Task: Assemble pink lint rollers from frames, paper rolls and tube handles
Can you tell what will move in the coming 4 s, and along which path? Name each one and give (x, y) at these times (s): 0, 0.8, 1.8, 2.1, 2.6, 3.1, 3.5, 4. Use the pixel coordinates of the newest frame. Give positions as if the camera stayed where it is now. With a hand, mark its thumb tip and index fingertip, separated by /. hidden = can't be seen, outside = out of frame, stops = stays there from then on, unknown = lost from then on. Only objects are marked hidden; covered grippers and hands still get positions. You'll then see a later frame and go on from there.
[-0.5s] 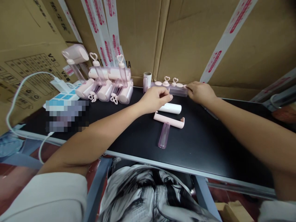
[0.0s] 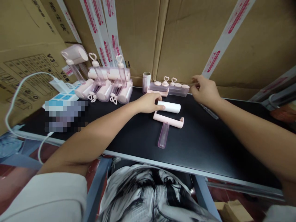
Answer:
white paper roll: (168, 107) (200, 82) (198, 84) stops
pink lint roller frame: (168, 120) (167, 118) (170, 111) (176, 102) (178, 109) (171, 107) (171, 108) (175, 116)
translucent pink tube handle: (163, 136) (161, 132) (166, 126) (181, 118) hidden hidden hidden hidden
small clear-handled screwdriver: (209, 112) (209, 112) (209, 112) (209, 112) (209, 112) (204, 107) (191, 106) (185, 110)
left hand: (163, 108)/(161, 103) (165, 105)/(163, 104) (169, 111)/(163, 112) (174, 108)/(169, 103) (191, 101)/(174, 112) (173, 92)/(173, 108) (181, 96)/(168, 109) (180, 95)/(163, 108)
right hand: (191, 88)/(188, 80) (199, 80)/(211, 66) (185, 104)/(184, 101) (176, 116)/(174, 113) (180, 118)/(176, 107) (198, 107)/(202, 105) (190, 109)/(191, 111) (184, 111)/(181, 114)

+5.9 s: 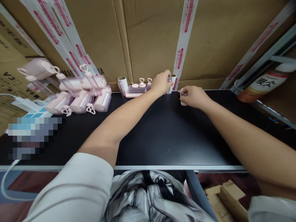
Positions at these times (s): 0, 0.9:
pink lint roller frame: (183, 98) (167, 100)
small clear-handled screwdriver: (181, 92) (176, 96)
left hand: (171, 84)/(171, 79) (161, 103)/(159, 104)
right hand: (182, 99)/(182, 98) (175, 101)/(174, 103)

